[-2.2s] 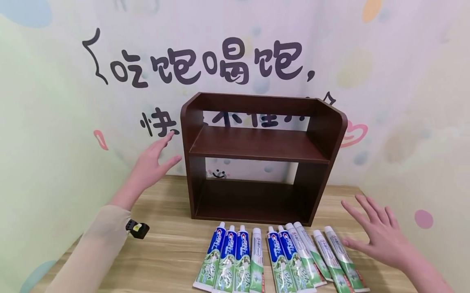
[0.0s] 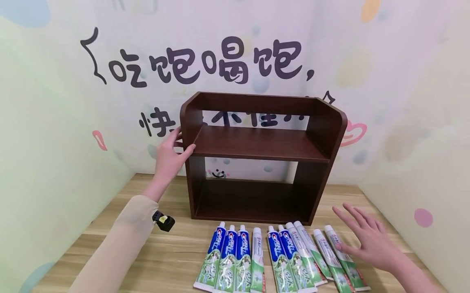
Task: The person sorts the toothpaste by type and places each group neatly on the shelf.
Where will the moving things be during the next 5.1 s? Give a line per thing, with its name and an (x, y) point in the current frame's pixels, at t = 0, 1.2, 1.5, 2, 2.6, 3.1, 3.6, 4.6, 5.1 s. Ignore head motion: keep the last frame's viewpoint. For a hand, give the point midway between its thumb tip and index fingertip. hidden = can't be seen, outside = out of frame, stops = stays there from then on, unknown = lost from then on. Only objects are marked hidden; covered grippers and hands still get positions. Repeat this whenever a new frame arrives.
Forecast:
white and green toothpaste tube: (344, 258) (344, 258) (344, 258) (344, 258) (343, 258) (343, 258) (343, 258) (337, 237) (326, 232)
left hand: (189, 135) (190, 136) (189, 136) (190, 136) (189, 135) (185, 114) (190, 116) stops
right hand: (333, 227) (339, 236) (340, 239) (335, 245) (332, 246) (332, 246) (334, 246) (335, 230) (325, 225)

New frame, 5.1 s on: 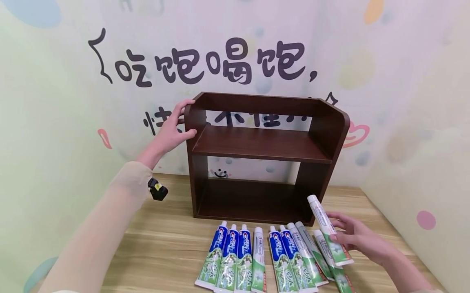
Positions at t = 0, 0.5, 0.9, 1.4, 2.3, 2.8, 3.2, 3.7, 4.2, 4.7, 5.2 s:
white and green toothpaste tube: (328, 231) (321, 227) (312, 220) (301, 210) (273, 165) (257, 138) (247, 127) (233, 122) (229, 125) (221, 125) (215, 126)
right hand: (327, 225) (319, 223) (311, 215) (300, 205) (272, 161) (257, 134) (247, 123) (234, 119) (231, 121) (224, 123) (218, 121)

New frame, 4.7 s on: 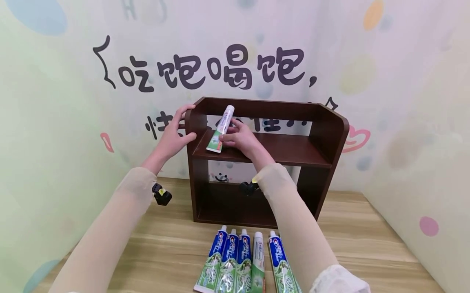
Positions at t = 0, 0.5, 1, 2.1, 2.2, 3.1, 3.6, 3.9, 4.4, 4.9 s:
white and green toothpaste tube: (221, 129) (215, 130) (213, 134) (206, 139) stops
right hand: (224, 127) (218, 125) (213, 131) (210, 140) (209, 140) (208, 141) (208, 141) (209, 139) (224, 134) (242, 141)

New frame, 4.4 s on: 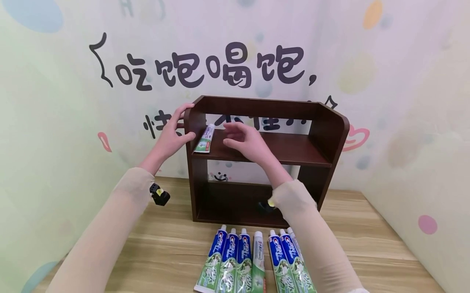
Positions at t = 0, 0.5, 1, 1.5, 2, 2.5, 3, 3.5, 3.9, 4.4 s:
right hand: (223, 133) (243, 140) (261, 157) (275, 175) (295, 198) (306, 217) (318, 227) (322, 245) (322, 249) (322, 256)

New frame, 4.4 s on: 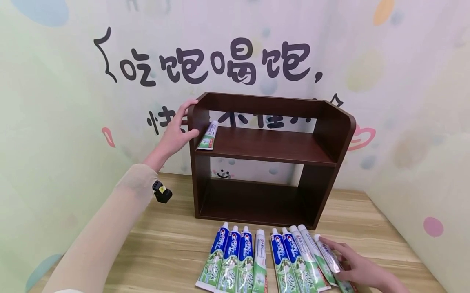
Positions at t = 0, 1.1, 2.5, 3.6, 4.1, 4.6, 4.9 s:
white and green toothpaste tube: (334, 266) (336, 266) (336, 263) (323, 242) (313, 229) (298, 210) (290, 199)
right hand: (325, 256) (325, 255) (332, 249) (318, 225) (310, 211) (296, 195) (288, 187)

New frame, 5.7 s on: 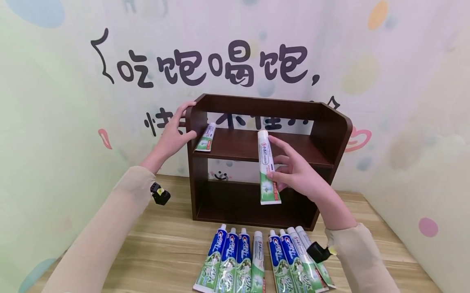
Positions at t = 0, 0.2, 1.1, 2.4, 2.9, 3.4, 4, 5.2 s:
white and green toothpaste tube: (267, 168) (264, 161) (243, 131) (237, 131) (235, 131) (233, 133) (230, 136) (229, 137)
right hand: (266, 156) (263, 150) (244, 121) (238, 125) (236, 128) (233, 131) (229, 136) (227, 137)

